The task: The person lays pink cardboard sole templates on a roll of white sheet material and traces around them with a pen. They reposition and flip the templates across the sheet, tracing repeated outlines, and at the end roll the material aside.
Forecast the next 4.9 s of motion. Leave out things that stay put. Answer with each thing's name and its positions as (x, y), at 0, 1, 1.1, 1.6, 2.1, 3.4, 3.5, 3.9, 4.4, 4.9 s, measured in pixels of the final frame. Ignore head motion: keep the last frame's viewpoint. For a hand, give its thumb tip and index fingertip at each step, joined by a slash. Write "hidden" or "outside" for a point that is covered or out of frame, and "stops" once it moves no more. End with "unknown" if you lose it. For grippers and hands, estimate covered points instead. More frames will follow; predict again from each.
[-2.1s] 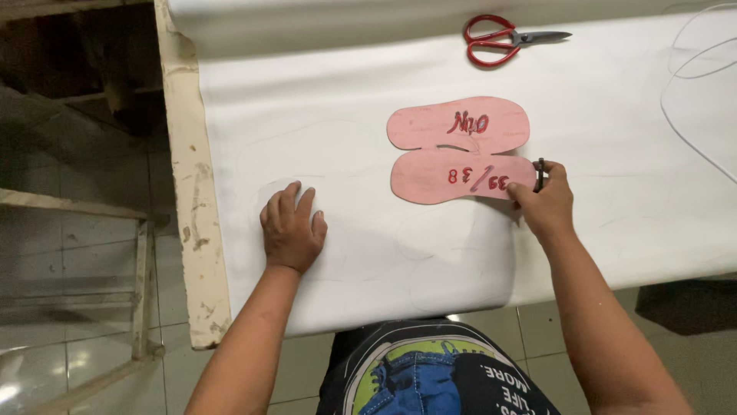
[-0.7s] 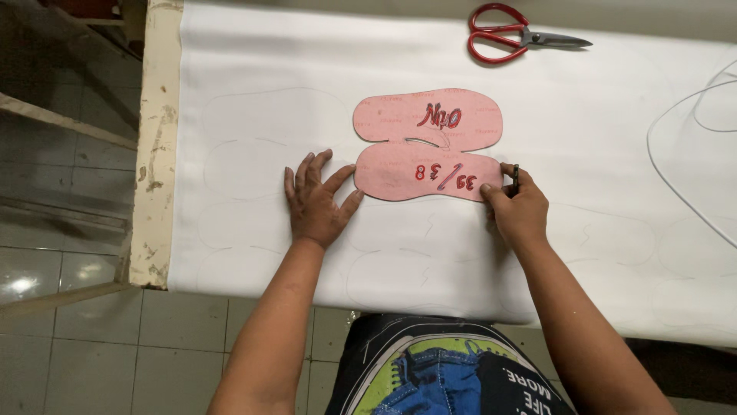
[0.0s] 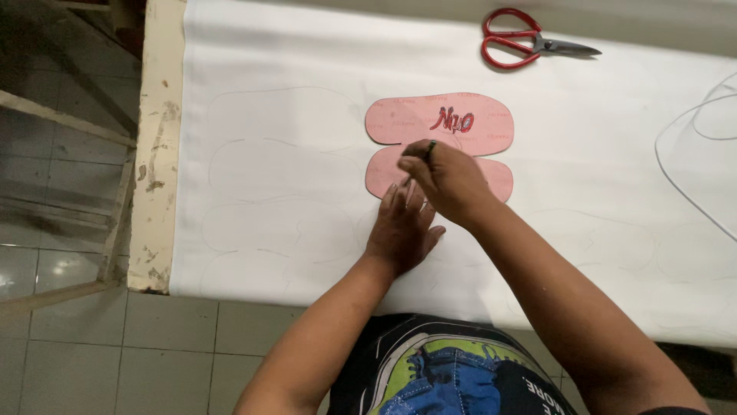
black pen: (424, 156) (375, 84) (392, 73) (537, 136) (536, 187) (451, 146) (453, 146) (454, 147) (476, 149) (506, 194)
left hand: (440, 233)/(435, 197) (438, 225)/(437, 189) (437, 225)/(437, 188) (435, 226)/(436, 192) (433, 218)/(435, 192) (422, 202)/(423, 180) (423, 207)/(423, 181) (424, 208)/(422, 183) (420, 206)/(423, 181) (410, 199)/(406, 164)
right hand: (407, 165)/(410, 163) (354, 91)/(366, 90) (370, 75)/(382, 75) (523, 136)/(528, 134) (520, 187)/(525, 183) (442, 146)/(439, 144) (443, 147)/(441, 146) (447, 144)/(446, 145) (460, 151)/(460, 151) (485, 199)/(483, 205)

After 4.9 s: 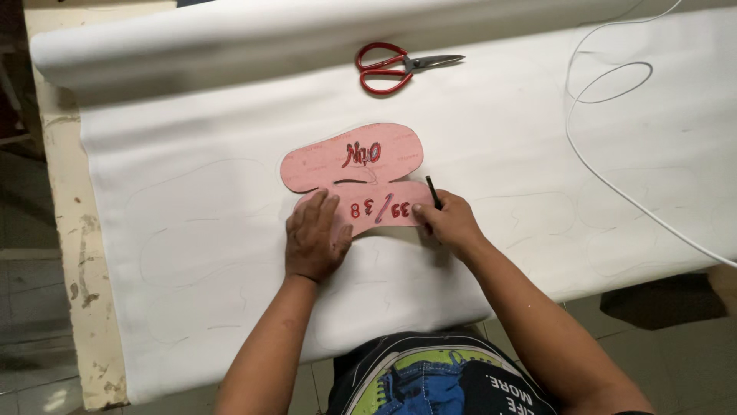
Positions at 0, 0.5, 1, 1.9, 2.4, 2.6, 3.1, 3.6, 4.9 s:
pink cardboard double sole template: (358, 181) (445, 178) (449, 179) (491, 143) (489, 145) (490, 145) stops
black pen: (434, 196) (530, 194) (525, 201) (575, 154) (574, 154) (574, 155) (572, 155) (538, 148) (433, 133)
left hand: (348, 228)/(334, 198) (417, 222)/(420, 189) (478, 205)/(478, 202) (441, 207)/(427, 191) (440, 210)/(426, 194) (440, 209)/(427, 193) (440, 208)/(426, 194) (527, 215)/(507, 181) (536, 218)/(519, 173)
right hand: (417, 206)/(419, 211) (508, 205)/(501, 191) (513, 214)/(504, 210) (552, 168)/(554, 162) (552, 169)/(555, 165) (550, 169)/(555, 167) (549, 167)/(552, 166) (533, 154)/(535, 146) (434, 144)/(441, 141)

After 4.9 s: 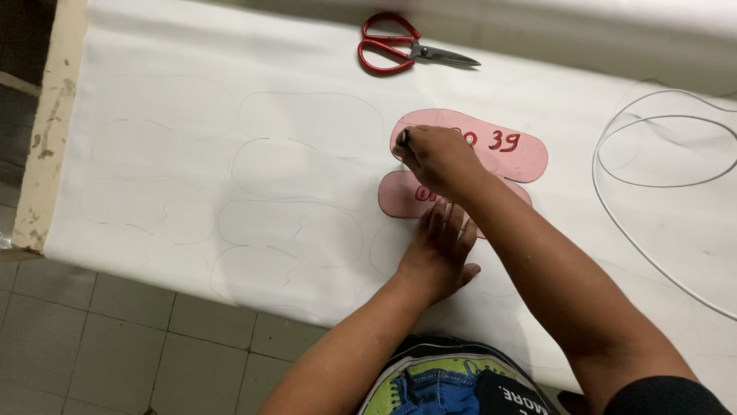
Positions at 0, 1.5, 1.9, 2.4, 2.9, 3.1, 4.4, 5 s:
pink cardboard double sole template: (464, 171) (463, 172) (465, 171) (468, 170) (466, 169) (465, 167) (653, 205) (626, 206)
black pen: (402, 139) (535, 250) (433, 226) (493, 169) (476, 173) (525, 170) outside (693, 247)
left hand: (475, 271)/(475, 217) (469, 197)/(459, 205) (451, 163)/(459, 196) (458, 211)/(464, 200) (456, 219)/(462, 199) (459, 222)/(464, 194) (523, 247)/(509, 214) (543, 248)/(534, 228)
right hand: (397, 150)/(408, 151) (521, 245)/(525, 242) (422, 228)/(424, 220) (486, 166)/(481, 166) (469, 171)/(469, 167) (512, 176)/(510, 173) (712, 257)/(713, 245) (675, 255)/(687, 227)

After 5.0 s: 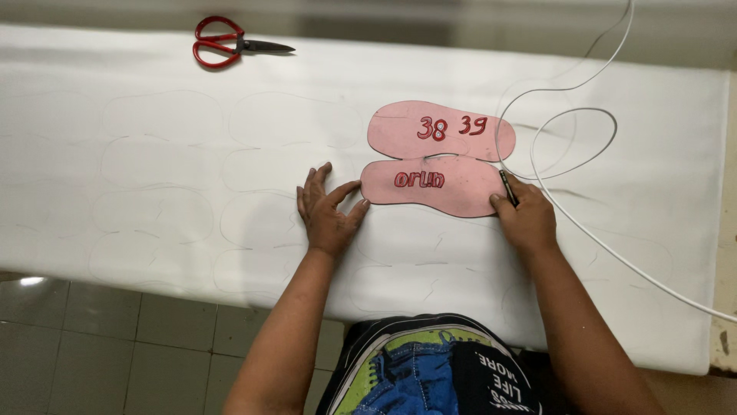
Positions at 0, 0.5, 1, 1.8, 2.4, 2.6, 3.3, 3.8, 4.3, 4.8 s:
black pen: (509, 189) (507, 194) (509, 192) (505, 193) (451, 135) (374, 175) (407, 138) (373, 96) (524, 117) (495, 156)
left hand: (368, 204)/(360, 187) (369, 205)/(360, 189) (370, 205)/(361, 187) (368, 206)/(362, 190) (457, 231)/(439, 188) (461, 235)/(449, 193) (451, 233)/(439, 182) (443, 232)/(440, 190) (442, 235)/(439, 188) (440, 234)/(447, 191)
right hand: (492, 198)/(505, 172) (492, 200)/(507, 176) (493, 201)/(508, 179) (492, 201)/(507, 177) (447, 149)/(450, 148) (367, 185)/(377, 181) (397, 146)/(405, 147) (361, 102)/(370, 101) (515, 120)/(522, 119) (484, 157)/(491, 151)

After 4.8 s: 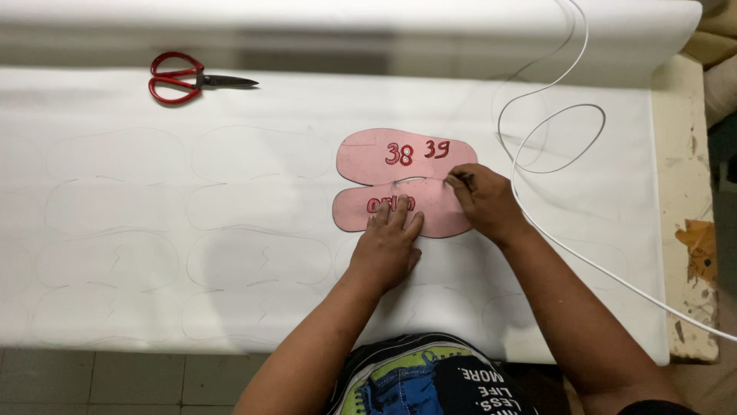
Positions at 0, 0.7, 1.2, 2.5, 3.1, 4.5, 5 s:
pink cardboard double sole template: (405, 182) (405, 182) (406, 182) (405, 181) (511, 154) (550, 182) (551, 183)
black pen: (461, 176) (444, 236) (375, 238) (489, 197) (588, 191) outside (654, 207)
white cable: (514, 173) (514, 173) (514, 173) (514, 173) (514, 173) outside outside
left hand: (416, 254)/(419, 212) (410, 188)/(412, 204) (394, 181)/(407, 196) (395, 230)/(400, 208) (386, 220)/(367, 190) (487, 228)/(477, 195) (478, 232)/(480, 203)
right hand: (451, 178)/(457, 171) (432, 238)/(434, 234) (368, 241)/(367, 233) (479, 198)/(480, 194) (564, 196)/(556, 200) outside (617, 218)/(619, 215)

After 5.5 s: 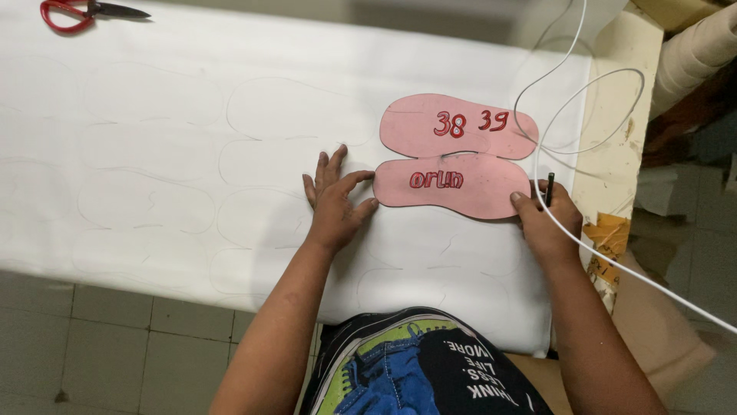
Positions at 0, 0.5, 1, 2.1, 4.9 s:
black pen: (548, 191) (542, 193) (541, 194) (531, 197) (395, 130)
left hand: (378, 206)/(373, 179) (380, 204)/(369, 174) (380, 203)/(361, 175) (376, 207)/(372, 180) (484, 277)/(486, 263)
right hand: (515, 196)/(531, 189) (512, 201)/(527, 200) (511, 201)/(526, 197) (507, 203)/(526, 208) (401, 130)/(410, 125)

